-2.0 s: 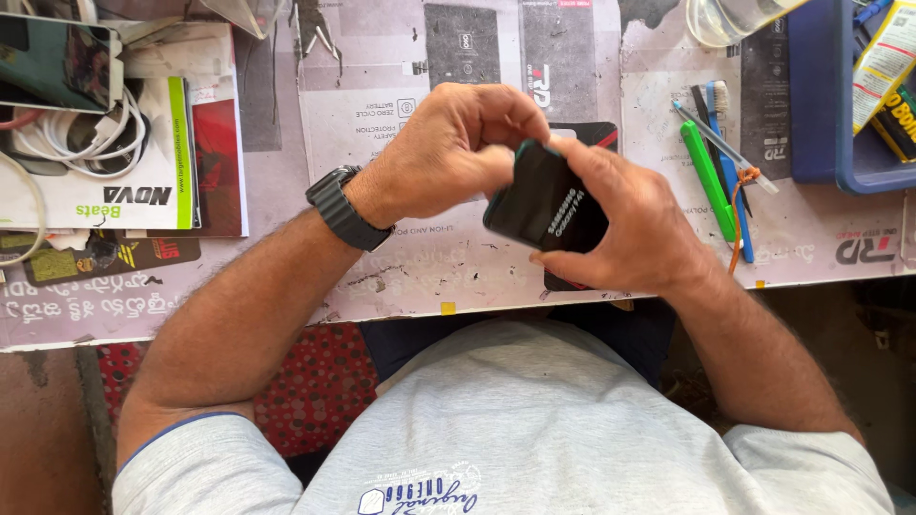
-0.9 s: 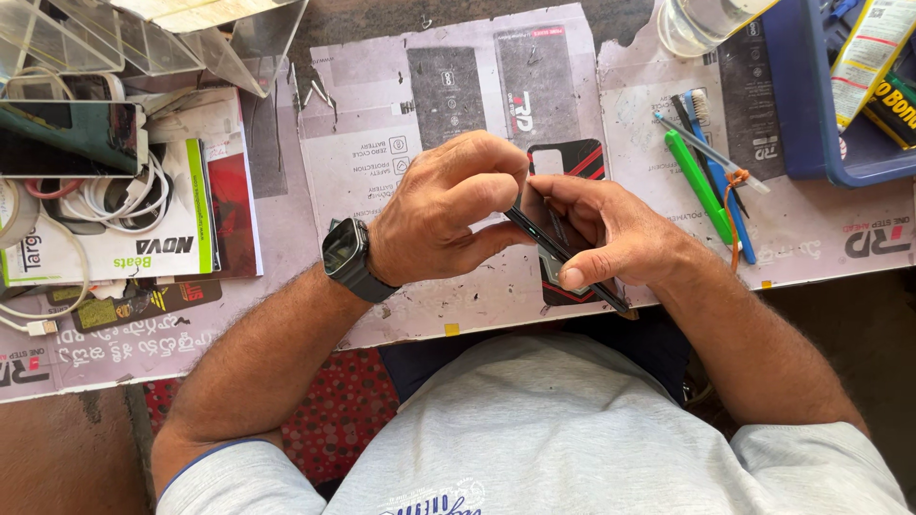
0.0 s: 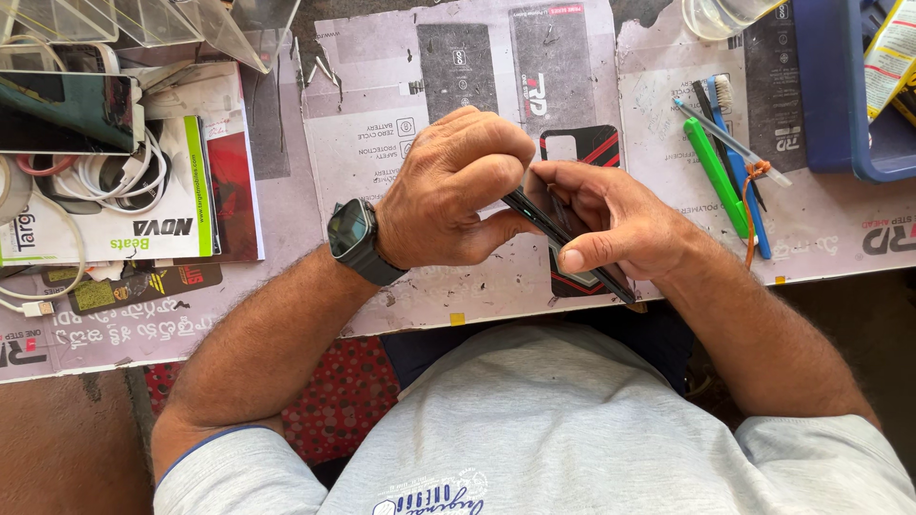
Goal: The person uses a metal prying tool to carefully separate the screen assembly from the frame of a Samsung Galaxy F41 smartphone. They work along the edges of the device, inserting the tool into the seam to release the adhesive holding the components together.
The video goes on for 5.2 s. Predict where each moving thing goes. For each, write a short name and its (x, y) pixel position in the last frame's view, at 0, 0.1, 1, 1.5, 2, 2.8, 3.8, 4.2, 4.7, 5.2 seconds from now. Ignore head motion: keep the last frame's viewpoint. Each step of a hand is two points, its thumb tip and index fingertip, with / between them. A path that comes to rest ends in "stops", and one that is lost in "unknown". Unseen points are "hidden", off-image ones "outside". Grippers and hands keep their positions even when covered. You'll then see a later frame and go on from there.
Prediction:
teal Samsung smartphone: (567, 240) (566, 236) (525, 174) (518, 158) (515, 154) (541, 160) (539, 160) (539, 162) (542, 167) (551, 154)
left hand: (546, 241)/(507, 197) (548, 237)/(503, 189) (560, 255)/(550, 220) (558, 254)/(554, 257) (548, 267)/(558, 266) (574, 278)/(560, 230) (498, 194)/(517, 82) (494, 199)/(520, 88) (494, 208)/(524, 95) (506, 203)/(544, 90)
right hand: (566, 263)/(512, 199) (574, 260)/(515, 192) (543, 148)/(514, 154) (538, 152)/(508, 158) (535, 150)/(514, 170) (549, 164)/(527, 123) (543, 240)/(539, 100) (540, 238)/(542, 103) (541, 233)/(550, 96) (526, 226)/(563, 85)

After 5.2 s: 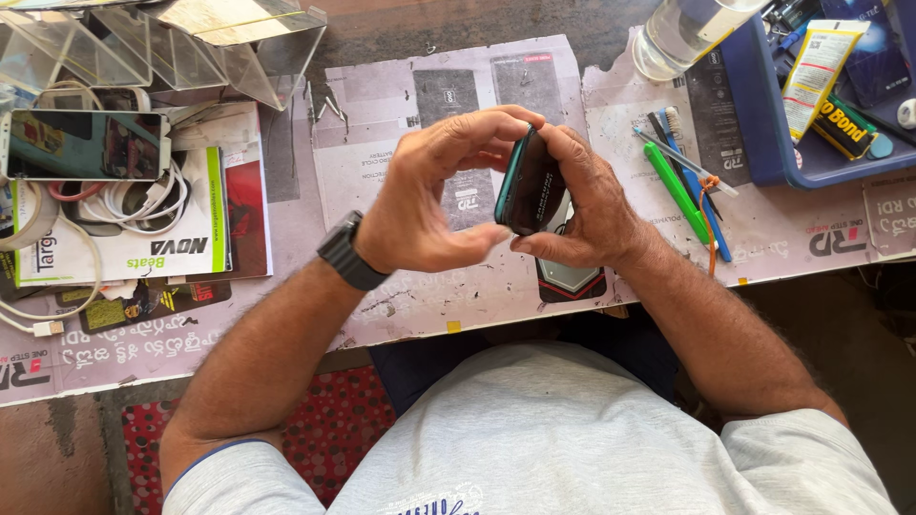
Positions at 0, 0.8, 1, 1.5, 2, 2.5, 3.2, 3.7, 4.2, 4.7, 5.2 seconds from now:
teal Samsung smartphone: (531, 183) (527, 199) (528, 200) (525, 200) (525, 200) (529, 206) (546, 196) (551, 204) (553, 199) (541, 212) (541, 210)
left hand: (494, 223)/(520, 128) (487, 201)/(521, 158) (486, 196)/(521, 160) (492, 198)/(518, 160) (488, 198)/(518, 167) (486, 195)/(519, 175) (489, 193)/(518, 178) (496, 211)/(518, 201) (497, 210)/(521, 200) (494, 226)/(511, 216) (495, 226)/(511, 219)
right hand: (515, 250)/(538, 128) (514, 239)/(525, 146) (517, 239)/(526, 148) (515, 236)/(526, 146) (514, 232)/(525, 151) (517, 234)/(536, 162) (521, 216)/(573, 146) (538, 214)/(582, 161) (535, 212)/(583, 156) (544, 225)/(570, 165) (544, 221)/(567, 165)

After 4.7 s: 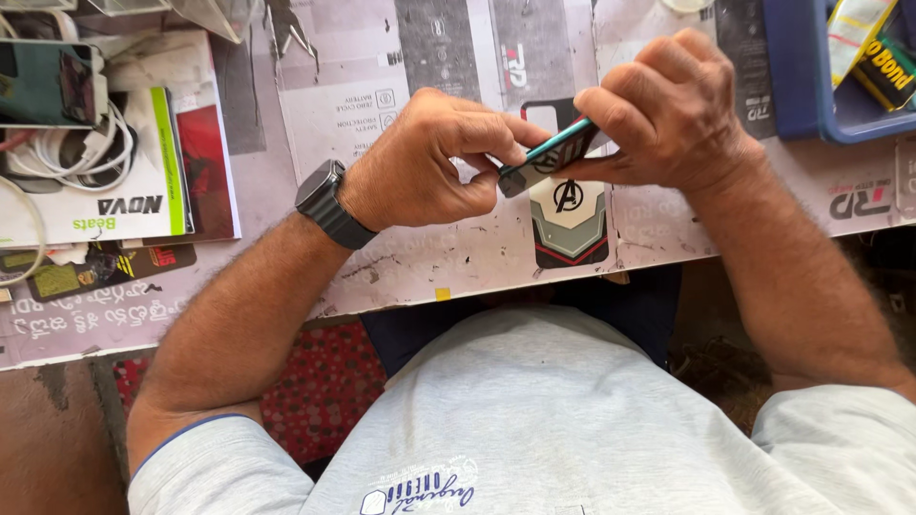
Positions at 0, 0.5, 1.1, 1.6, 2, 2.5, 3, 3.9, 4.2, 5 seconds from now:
teal Samsung smartphone: (551, 156) (551, 154) (551, 156) (550, 156) (554, 156) (552, 157) (549, 157) (549, 160) (550, 161) (511, 90)
left hand: (498, 172)/(518, 161) (499, 172)/(518, 164) (497, 175)/(525, 132) (495, 178)/(527, 125) (498, 178)/(530, 122) (500, 179)/(533, 121) (497, 182)/(533, 117) (492, 181)/(533, 96) (491, 180)/(539, 97) (493, 111)/outside
right hand: (551, 172)/(586, 101) (552, 167)/(584, 100) (556, 173)/(581, 103) (558, 164)/(582, 103) (560, 163)/(586, 105) (560, 157)/(583, 105) (556, 152)/(579, 104) (557, 174)/(588, 110) (552, 179)/(586, 109) (503, 146)/(518, 86)

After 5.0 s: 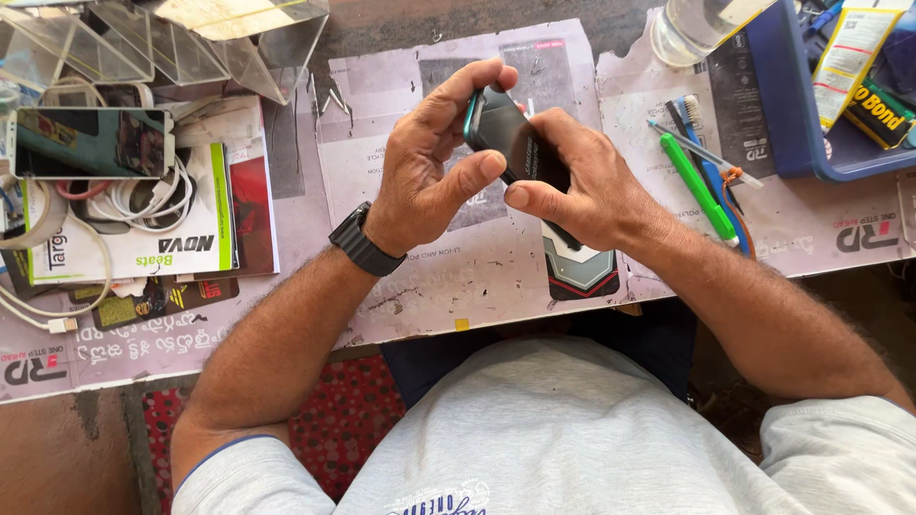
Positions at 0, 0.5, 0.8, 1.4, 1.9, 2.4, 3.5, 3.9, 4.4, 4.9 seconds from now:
teal Samsung smartphone: (515, 150) (511, 162) (511, 169) (515, 125) (525, 121) (526, 110) (559, 64) (562, 64) (491, 124) (485, 137)
left hand: (498, 170)/(489, 77) (496, 155)/(490, 71) (493, 153)/(492, 77) (507, 165)/(473, 59) (511, 187)/(525, 139) (508, 185)/(520, 146) (513, 173)/(536, 117) (511, 177)/(534, 109) (488, 170)/(468, 32) (483, 185)/(478, 49)
right hand: (509, 198)/(524, 143) (519, 184)/(505, 150) (518, 188)/(507, 159) (527, 116)/(500, 124) (521, 111)/(528, 96) (506, 128)/(533, 92) (523, 95)/(567, 43) (527, 96)/(572, 44) (482, 177)/(496, 94) (490, 195)/(494, 128)

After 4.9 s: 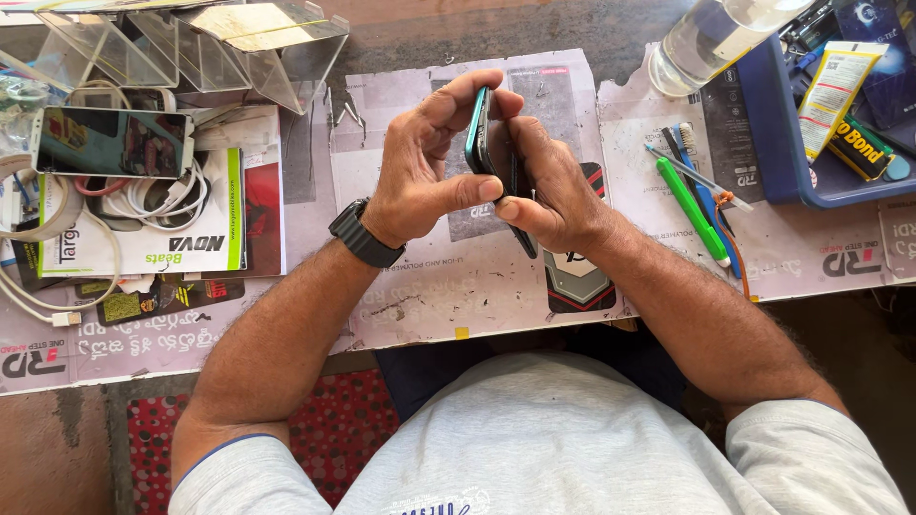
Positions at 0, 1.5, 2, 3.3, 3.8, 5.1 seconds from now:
teal Samsung smartphone: (497, 154) (541, 174) (561, 186) (549, 173) (548, 177) (551, 205)
green utility knife: (691, 210) (691, 210) (691, 210) (667, 187) (683, 191) (683, 191)
left hand: (495, 194)/(493, 76) (542, 227)/(567, 110) (555, 229)/(588, 116) (545, 228)/(578, 107) (543, 227)/(578, 114) (542, 243)/(596, 148)
right hand: (500, 207)/(503, 149) (562, 269)/(574, 252) (577, 230)/(585, 214) (651, 179)/(662, 181) outside (680, 242)/(706, 223)

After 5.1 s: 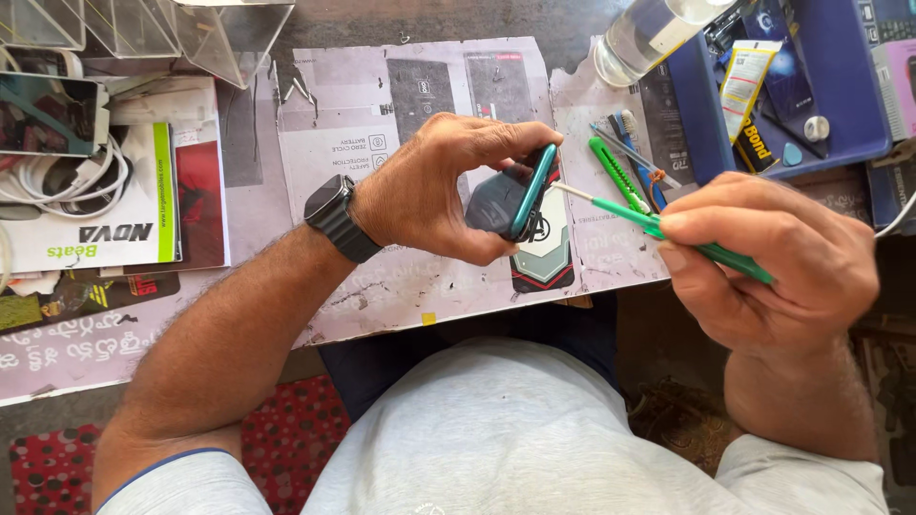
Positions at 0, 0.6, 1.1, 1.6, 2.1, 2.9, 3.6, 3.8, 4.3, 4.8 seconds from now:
teal Samsung smartphone: (518, 196) (515, 200) (514, 200) (524, 201) (518, 155) (521, 182) (524, 178) (517, 184) (529, 195) (525, 207)
small green screwdriver: (661, 229) (650, 222) (632, 224) (637, 214) (588, 190) (580, 196) stops
thin black prying tool: (792, 134) (792, 134) (792, 134) (792, 134) (792, 134) hidden hidden hidden (683, 219) (638, 197)
left hand: (507, 236)/(564, 137) (499, 241)/(558, 144) (503, 245)/(563, 146) (516, 241)/(565, 153) (516, 208)/(542, 100) (517, 218)/(531, 116) (518, 223)/(540, 116) (517, 220)/(532, 123) (511, 241)/(564, 130) (510, 251)/(554, 152)
right hand: (654, 229)/(680, 211) (648, 227)/(662, 210) (631, 236)/(646, 215) (651, 231)/(668, 209) (599, 209)/(605, 197) (759, 87)/(809, 58) (829, 141)/(833, 131) (828, 150)/(829, 124) (716, 243)/(702, 182) (665, 200)/(639, 184)

